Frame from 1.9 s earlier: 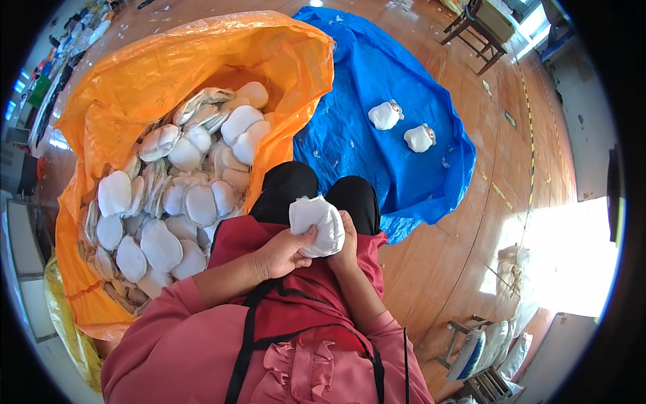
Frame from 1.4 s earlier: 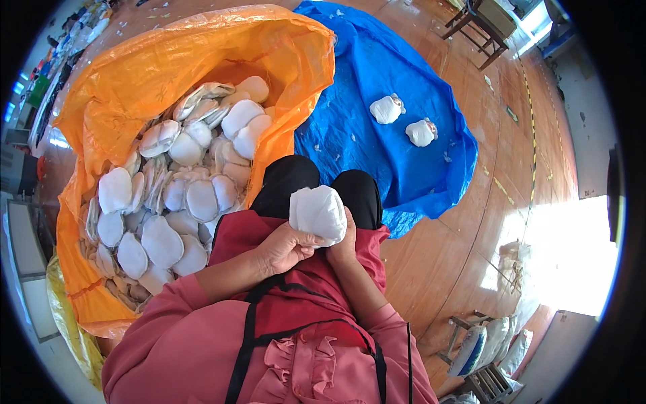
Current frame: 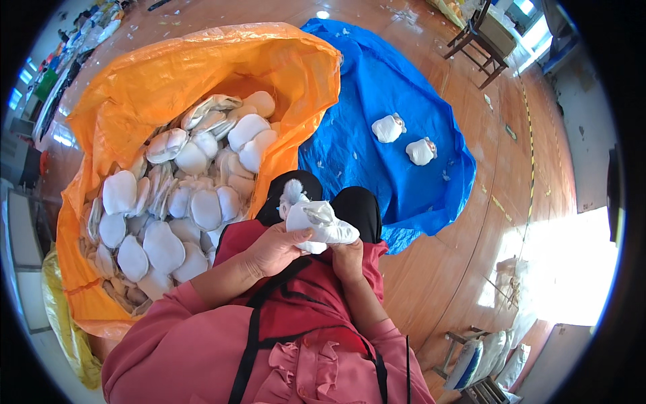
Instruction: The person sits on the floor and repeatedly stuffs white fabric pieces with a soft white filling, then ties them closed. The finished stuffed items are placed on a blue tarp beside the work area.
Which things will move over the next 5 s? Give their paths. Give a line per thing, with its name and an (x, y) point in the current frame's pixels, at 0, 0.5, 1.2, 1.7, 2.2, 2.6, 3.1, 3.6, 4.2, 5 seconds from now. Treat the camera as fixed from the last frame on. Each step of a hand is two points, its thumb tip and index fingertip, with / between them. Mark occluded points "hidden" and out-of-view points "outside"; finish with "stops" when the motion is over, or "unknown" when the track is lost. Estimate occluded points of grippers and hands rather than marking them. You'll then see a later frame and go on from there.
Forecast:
white plush doll with grey ears: (316, 220) (314, 223) (324, 222) (326, 223) (313, 225) (313, 220) (323, 217) (319, 208) (347, 202) (370, 208)
left hand: (308, 231)/(318, 216) (310, 237)/(317, 231) (312, 249)/(318, 238) (317, 227)/(315, 207) (306, 217)/(298, 196) (305, 203)/(298, 183) (318, 215)/(322, 211) (316, 210)/(318, 208) (329, 228)/(331, 216) (334, 232)/(357, 211)
right hand: (326, 238)/(329, 226) (329, 243)/(330, 234) (319, 249)/(326, 227) (322, 248)/(330, 224) (329, 234)/(323, 221) (317, 241)/(317, 226) (334, 228)/(328, 216) (322, 233)/(315, 227) (365, 220)/(367, 209) (383, 218)/(370, 218)

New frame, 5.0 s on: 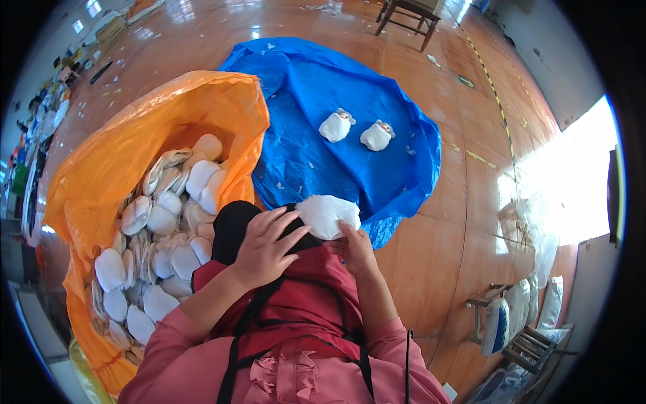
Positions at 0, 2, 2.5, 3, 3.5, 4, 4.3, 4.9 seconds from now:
white plush doll with grey ears: (328, 216) (275, 271) (280, 274) (300, 240) (317, 243) (309, 243) (307, 254) (304, 247)
left hand: (293, 254)/(304, 229) (277, 259)/(278, 251) (284, 264)/(279, 260) (285, 258)/(299, 245) (301, 275)/(320, 271) (306, 246)/(292, 215) (315, 259)/(296, 233) (306, 244)/(290, 224)
right hand: (344, 222)/(333, 225) (296, 263)/(296, 252) (302, 268)/(307, 259) (340, 236)/(306, 232) (333, 254)/(337, 221) (320, 274)/(325, 227) (320, 258)/(312, 241) (321, 255)/(312, 243)

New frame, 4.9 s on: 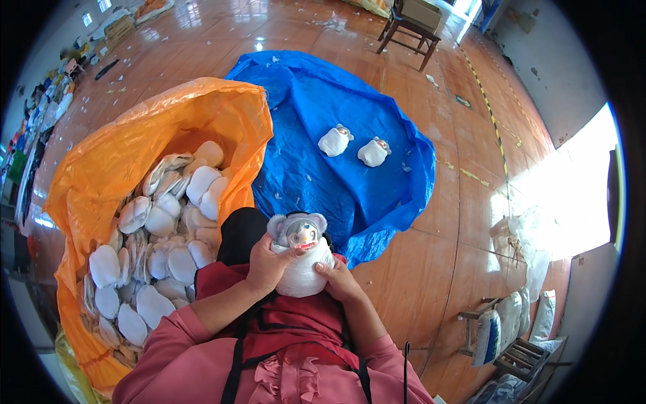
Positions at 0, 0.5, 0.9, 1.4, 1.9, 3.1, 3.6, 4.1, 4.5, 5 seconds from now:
white plush doll with grey ears: (301, 255) (354, 249) (378, 210) (392, 168) stops
flat white fabric shell: (154, 306) (154, 306) (154, 306) (154, 306) (154, 306) (156, 296) (140, 258) (140, 258) (161, 256) (219, 260)
left hand: (305, 250)/(289, 230) (246, 235)/(239, 220) (184, 271)/(179, 261) (192, 286)/(189, 281) (192, 310)/(182, 313) (167, 293)/(171, 295) (159, 259)/(165, 258) (162, 258)/(164, 256) (190, 261)/(180, 257) (233, 284)/(231, 276)
right hand: (318, 262)/(309, 250) (360, 252)/(363, 245) (381, 218)/(384, 212) (311, 218)/(310, 213) (294, 220)/(291, 217) (300, 218)/(296, 215) (302, 219)/(298, 216) (303, 218)/(299, 216) (289, 231)/(285, 226) (263, 256)/(258, 261)

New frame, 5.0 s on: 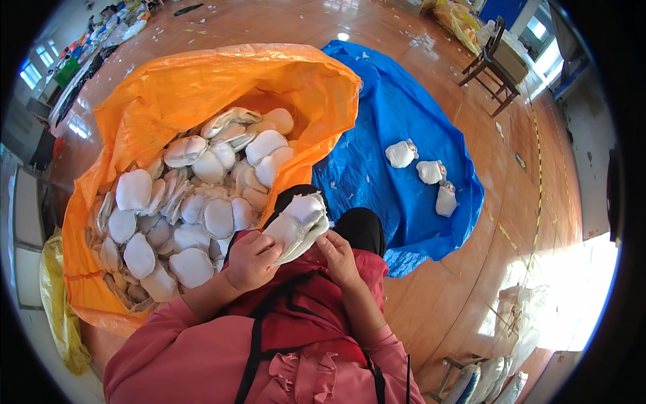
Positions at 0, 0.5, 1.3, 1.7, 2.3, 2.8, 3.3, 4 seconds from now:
flat white fabric shell: (298, 227) (302, 231) (303, 233) (300, 224) (295, 228) (299, 236) (294, 240) (289, 238)
left hand: (279, 254)/(284, 246) (286, 264)/(293, 255) (294, 275)/(300, 258) (285, 256)/(283, 243) (264, 234)/(262, 223) (301, 249)/(297, 226) (295, 234)/(292, 232) (300, 229)/(299, 227)
right hand: (319, 238)/(310, 240) (325, 240)/(315, 239) (334, 233)/(323, 233) (330, 234)/(323, 229) (315, 238)/(312, 224) (303, 242)/(306, 235) (301, 241)/(305, 235) (310, 240)/(313, 229)

